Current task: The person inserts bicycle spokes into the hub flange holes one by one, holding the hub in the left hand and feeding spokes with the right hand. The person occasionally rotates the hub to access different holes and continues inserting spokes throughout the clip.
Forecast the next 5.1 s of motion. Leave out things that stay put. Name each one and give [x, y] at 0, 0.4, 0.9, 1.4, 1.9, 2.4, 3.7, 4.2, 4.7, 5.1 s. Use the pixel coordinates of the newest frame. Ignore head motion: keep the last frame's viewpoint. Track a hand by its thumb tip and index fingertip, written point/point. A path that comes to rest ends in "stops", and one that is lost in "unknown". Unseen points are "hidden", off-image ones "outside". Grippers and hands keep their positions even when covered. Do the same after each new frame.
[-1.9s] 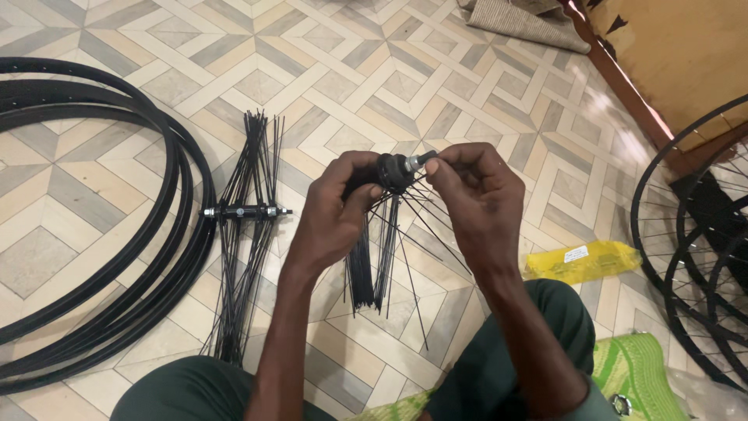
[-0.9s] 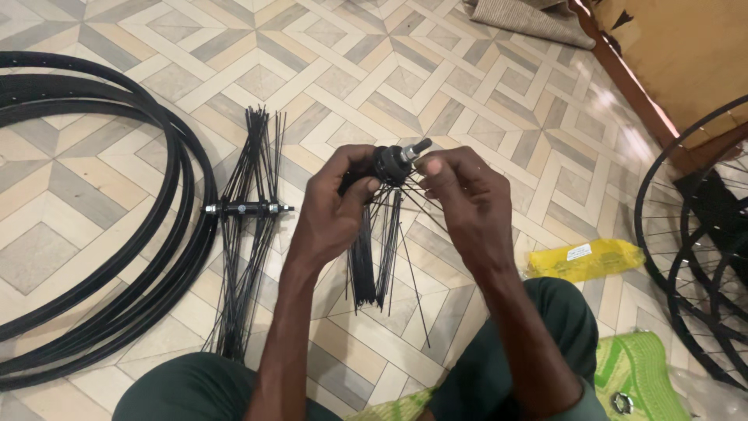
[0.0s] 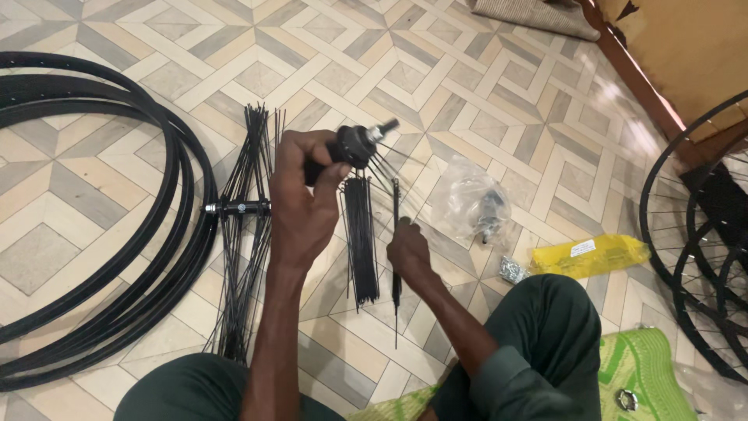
black bicycle hub with spokes: [348, 147] [338, 137] [318, 137] [325, 140] [334, 143] [353, 150] [370, 155] [374, 157] [377, 158] [362, 154]
small bunch of black spokes: [396, 248] [431, 245] [440, 238] [460, 244] [459, 252] [454, 233] [520, 151] [516, 153] [438, 173] [611, 133]
left hand: [343, 165]/[327, 159] [334, 156]/[315, 155] [320, 155]/[293, 151] [328, 161]/[295, 154] [337, 162]/[304, 153] [352, 171]/[321, 158] [367, 173]/[337, 163] [370, 177]/[341, 165] [373, 177]/[344, 165] [356, 170]/[331, 162]
right hand: [394, 241]/[403, 231] [431, 241]/[426, 239] [438, 240]/[436, 234] [448, 251]/[448, 236] [450, 250]/[451, 241] [435, 240]/[434, 234] [475, 153]/[486, 142] [475, 153]/[488, 143] [432, 198]/[435, 185] [567, 125]/[559, 113]

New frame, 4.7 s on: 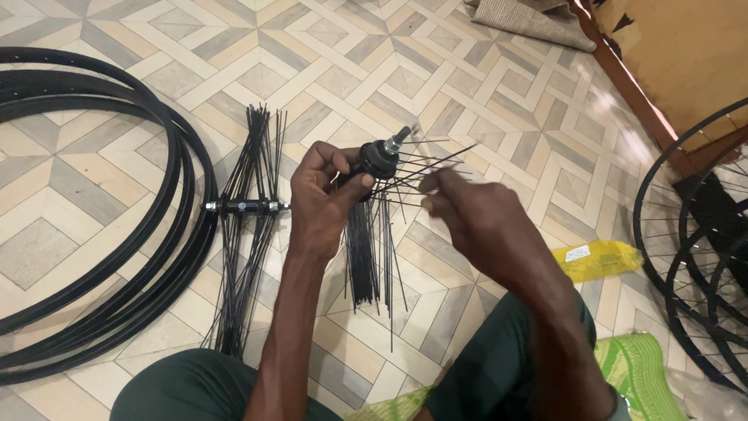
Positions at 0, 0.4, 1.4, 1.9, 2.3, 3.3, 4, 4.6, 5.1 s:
black bicycle hub with spokes: [376, 160] [362, 156] [376, 173] [373, 169] [384, 173] [391, 178] [407, 190] [404, 202] [474, 251]
small bunch of black spokes: [437, 175] [605, 136] [518, 153] [547, 154] [540, 160] hidden hidden hidden hidden
left hand: [373, 178]/[344, 166] [356, 171]/[331, 163] [365, 186]/[341, 184] [363, 181]/[340, 178] [375, 185]/[351, 182] [378, 191]/[353, 181] [388, 192]/[376, 194] [384, 210]/[395, 198] [478, 255]/[481, 211]
right hand: [430, 200]/[434, 187] [563, 129]/[555, 118] [488, 164]/[503, 150] [517, 150]/[517, 144] [495, 165]/[509, 158] [459, 199]/[476, 165] [510, 154]/[458, 153] [410, 217]/[366, 243] [456, 220]/[454, 197]

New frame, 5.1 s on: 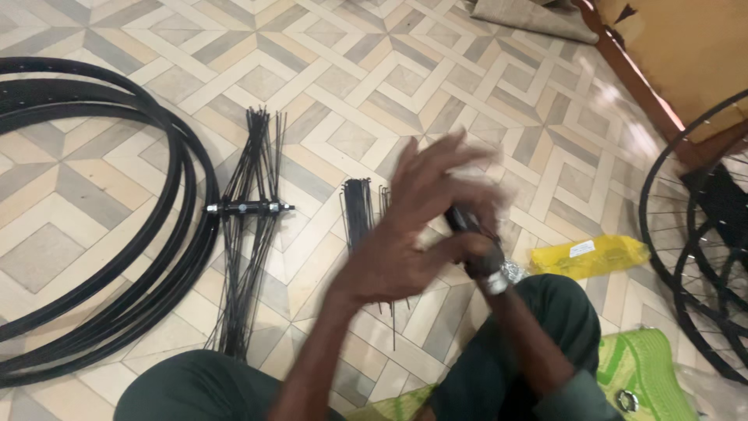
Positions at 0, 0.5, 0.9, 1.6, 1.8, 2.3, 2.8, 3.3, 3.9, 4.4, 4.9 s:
black bicycle hub with spokes: [477, 248] [439, 286] [337, 223] [334, 217] [336, 216] [340, 206] [353, 218] [354, 215] [357, 212] [364, 208] [367, 206]
small bunch of black spokes: [388, 256] [388, 256] [391, 252] [419, 239] [464, 207] [427, 251] [510, 172] [501, 174] [499, 176] [508, 180] [503, 182]
left hand: [477, 252]/[480, 207] [466, 214]/[478, 223] [322, 156]/[314, 151] [312, 157]/[306, 155] [308, 153]/[303, 154] [285, 145]/[296, 152] [309, 139]/[317, 154] [311, 139]/[318, 153] [311, 141]/[318, 155] [311, 139]/[315, 147] [314, 140]/[318, 147]
right hand: [457, 218]/[455, 194] [446, 150]/[474, 124] [389, 250]/[402, 235] [414, 231]/[415, 231] [453, 217]/[450, 212] [417, 250]/[415, 239] [478, 186]/[487, 162] [464, 183]/[475, 167] [463, 185]/[473, 166] [477, 181]/[484, 167] [470, 185]/[480, 166]

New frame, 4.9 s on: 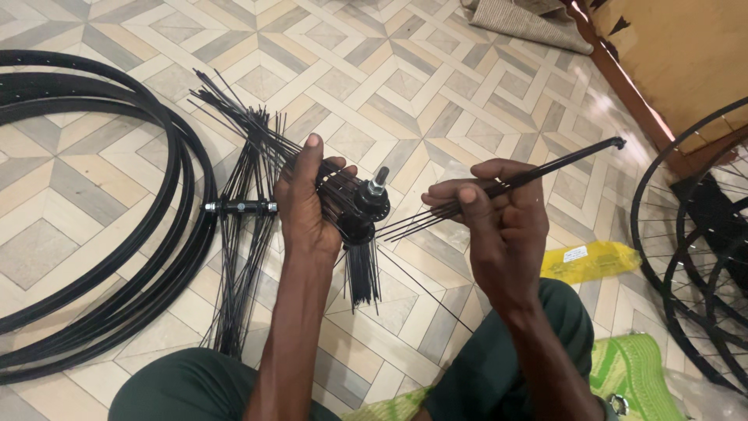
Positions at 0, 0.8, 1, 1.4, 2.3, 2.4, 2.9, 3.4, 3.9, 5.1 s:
black bicycle hub with spokes: [365, 208] [365, 203] [366, 201] [365, 202] [369, 207] [371, 207] [378, 215] [359, 208] [356, 209] [353, 222]
small bunch of black spokes: [503, 186] [511, 180] [509, 180] [509, 183] [526, 176] [533, 173] [492, 153] hidden hidden hidden
left hand: [314, 141]/[318, 148] [308, 143]/[310, 148] [307, 143]/[309, 150] [307, 143]/[309, 150] [318, 144]/[316, 150] [319, 144]/[318, 148] [337, 147]/[332, 157] [310, 140]/[308, 145] [306, 143]/[307, 149] [316, 144]/[318, 155]
right hand: [469, 189]/[478, 171] [487, 181]/[506, 170] [485, 182]/[500, 170] [483, 188]/[498, 171] [499, 172]/[508, 164] [532, 158]/[536, 150] [450, 178]/[457, 152] [426, 292]/[421, 270] [365, 251]/[386, 243] [429, 229]/[427, 217]

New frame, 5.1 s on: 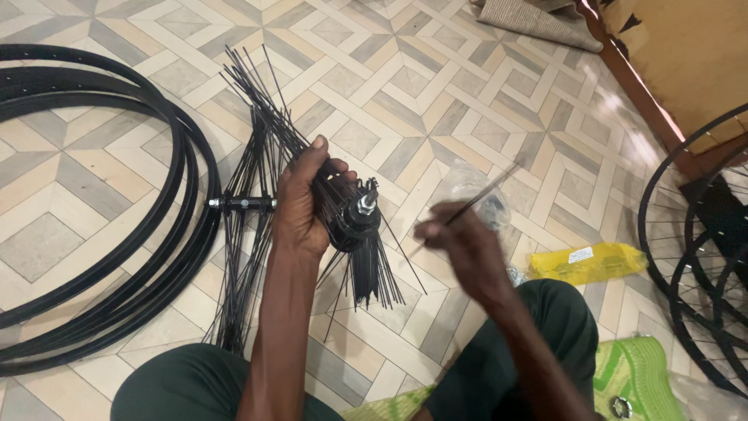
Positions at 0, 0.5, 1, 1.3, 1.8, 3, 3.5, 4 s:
black bicycle hub with spokes: [356, 220] [364, 223] [370, 222] [372, 221] [374, 220] [362, 184] [370, 191] [376, 193]
few black spokes: [467, 206] [539, 137] [538, 116] [521, 127] [501, 137] hidden hidden hidden
single black spoke: hidden hidden hidden hidden hidden [506, 164] [539, 102] hidden
left hand: [320, 141]/[322, 153] [331, 143]/[332, 151] [339, 144]/[340, 152] [339, 142]/[342, 151] [341, 143]/[343, 153] [293, 139]/[286, 145] [310, 142]/[302, 145] [317, 143]/[308, 145]
right hand: [433, 228]/[430, 216] [474, 165]/[491, 150] [463, 161]/[472, 153] [456, 167]/[470, 158] [447, 166]/[458, 150] [474, 186]/[480, 177] [470, 145]/[487, 124] [380, 244]/[419, 146]

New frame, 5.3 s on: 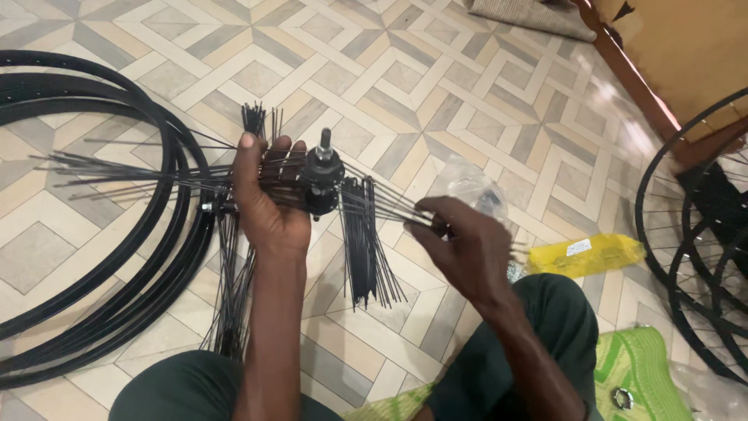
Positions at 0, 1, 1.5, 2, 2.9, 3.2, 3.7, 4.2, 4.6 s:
black bicycle hub with spokes: [321, 177] [258, 161] [282, 162] [312, 170] [353, 186] stops
thick bunch of black spokes: hidden [395, 252] [437, 231] [430, 252] [497, 162] [492, 167] [500, 167] [512, 165] [454, 181]
left hand: [247, 142]/[254, 147] [162, 136]/[167, 144] [182, 146]/[195, 153] [216, 148]/[234, 158] [269, 140]/[281, 156] [273, 140]/[284, 155] stops
right hand: [411, 225]/[420, 206] [385, 236]/[386, 232] [432, 217]/[429, 222] [411, 252]/[411, 244] [451, 168]/[463, 155] [448, 175]/[461, 165] [454, 178]/[451, 180] [467, 169]/[479, 158] [438, 201]/[441, 195]

